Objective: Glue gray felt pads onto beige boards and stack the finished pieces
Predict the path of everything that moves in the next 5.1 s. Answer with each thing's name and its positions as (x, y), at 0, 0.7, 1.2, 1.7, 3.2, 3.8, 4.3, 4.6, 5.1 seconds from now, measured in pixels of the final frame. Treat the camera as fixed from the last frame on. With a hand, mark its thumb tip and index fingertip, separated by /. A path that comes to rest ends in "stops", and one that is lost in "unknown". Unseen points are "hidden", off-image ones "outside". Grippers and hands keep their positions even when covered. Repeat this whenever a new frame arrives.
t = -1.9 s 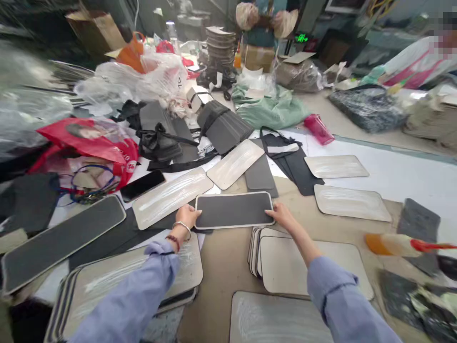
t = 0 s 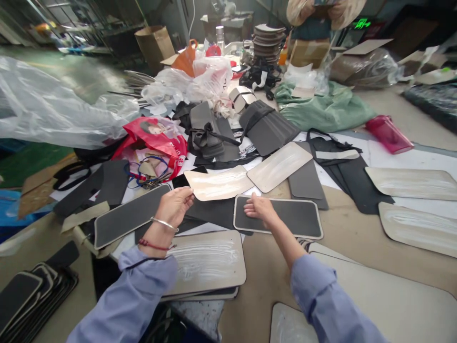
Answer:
glue-coated beige board: (220, 183) (290, 217) (391, 267) (386, 308) (366, 294) stops
gray felt pad: (306, 178) (306, 178) (306, 178) (306, 178) (339, 174) outside (381, 307) (370, 297) (369, 299)
right hand: (253, 192)/(247, 201) (327, 250)/(321, 259) (437, 325)/(432, 327) outside (375, 188)/(365, 187) unknown

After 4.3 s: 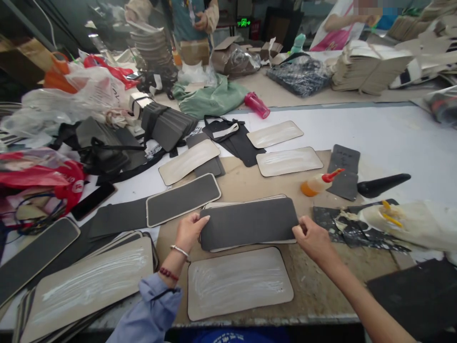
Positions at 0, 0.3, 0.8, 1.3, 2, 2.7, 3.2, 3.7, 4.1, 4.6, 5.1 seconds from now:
gray felt pad: (248, 223) (249, 221) (250, 222) (250, 223) (244, 221) (245, 223) (269, 216) (246, 221) stops
left hand: (211, 217)/(204, 224) (213, 215)/(206, 223) (214, 218)/(207, 223) (206, 219)/(203, 224) (228, 244)/(230, 227) (226, 244)/(229, 228) (313, 245)/(312, 230) (233, 241)/(239, 225) (231, 242)/(235, 224) (229, 242)/(234, 225) (212, 224)/(211, 206)
right hand: (297, 228)/(299, 231) (295, 226)/(296, 229) (296, 225)/(297, 229) (294, 224)/(294, 228) (296, 224)/(295, 223) (298, 225)/(298, 221) (294, 227)/(294, 220) (303, 230)/(296, 225) (293, 219)/(291, 217) (287, 216)/(287, 217) (288, 212)/(290, 203)

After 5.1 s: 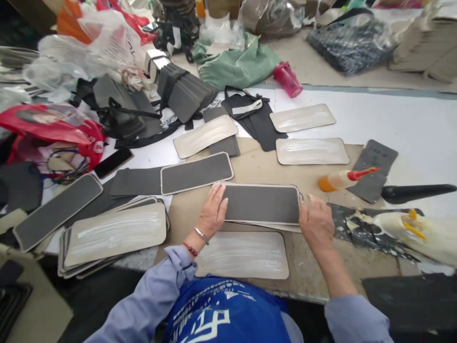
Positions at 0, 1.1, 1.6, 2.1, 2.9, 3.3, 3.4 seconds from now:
gray felt pad: (259, 204) (259, 204) (259, 204) (259, 204) (255, 209) (264, 214) (265, 214)

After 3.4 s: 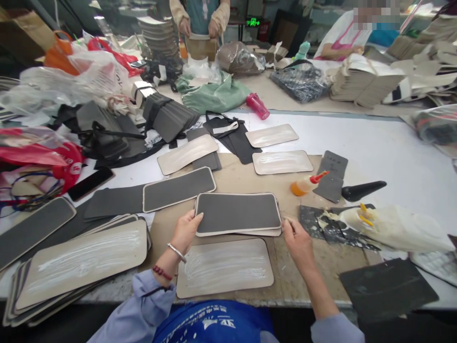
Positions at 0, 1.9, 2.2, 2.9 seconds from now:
glue-coated beige board: (238, 214) (193, 235) (160, 252) outside
gray felt pad: (238, 213) (193, 234) (160, 251) outside
left hand: (208, 213)/(209, 211) (176, 240)/(180, 229) (143, 266)/(148, 252) outside

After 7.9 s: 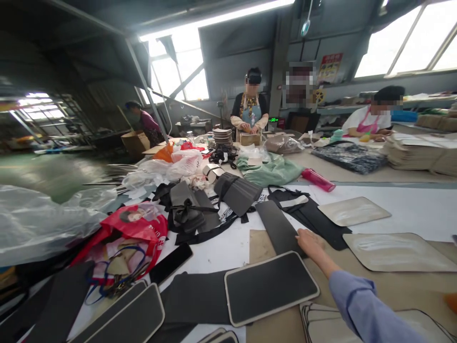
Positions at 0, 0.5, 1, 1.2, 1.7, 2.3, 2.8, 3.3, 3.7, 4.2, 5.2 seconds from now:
gray felt pad: (278, 227) (286, 219) outside outside outside outside outside outside outside outside outside
right hand: (299, 237)/(299, 237) (304, 223)/(298, 221) outside unknown

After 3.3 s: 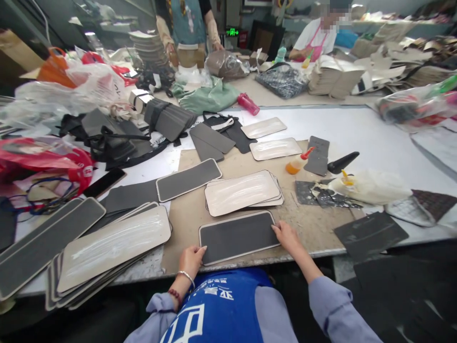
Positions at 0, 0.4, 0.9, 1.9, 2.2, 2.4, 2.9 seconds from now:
left hand: (205, 246)/(203, 257) (205, 245)/(203, 256) (205, 246)/(205, 256) (209, 251)/(218, 237) (219, 248)/(219, 237) stops
right hand: (274, 226)/(276, 230) (273, 224)/(276, 227) (273, 224)/(277, 228) (272, 226)/(275, 228) (285, 223)/(285, 224) (265, 225)/(267, 220) (246, 238)/(241, 221)

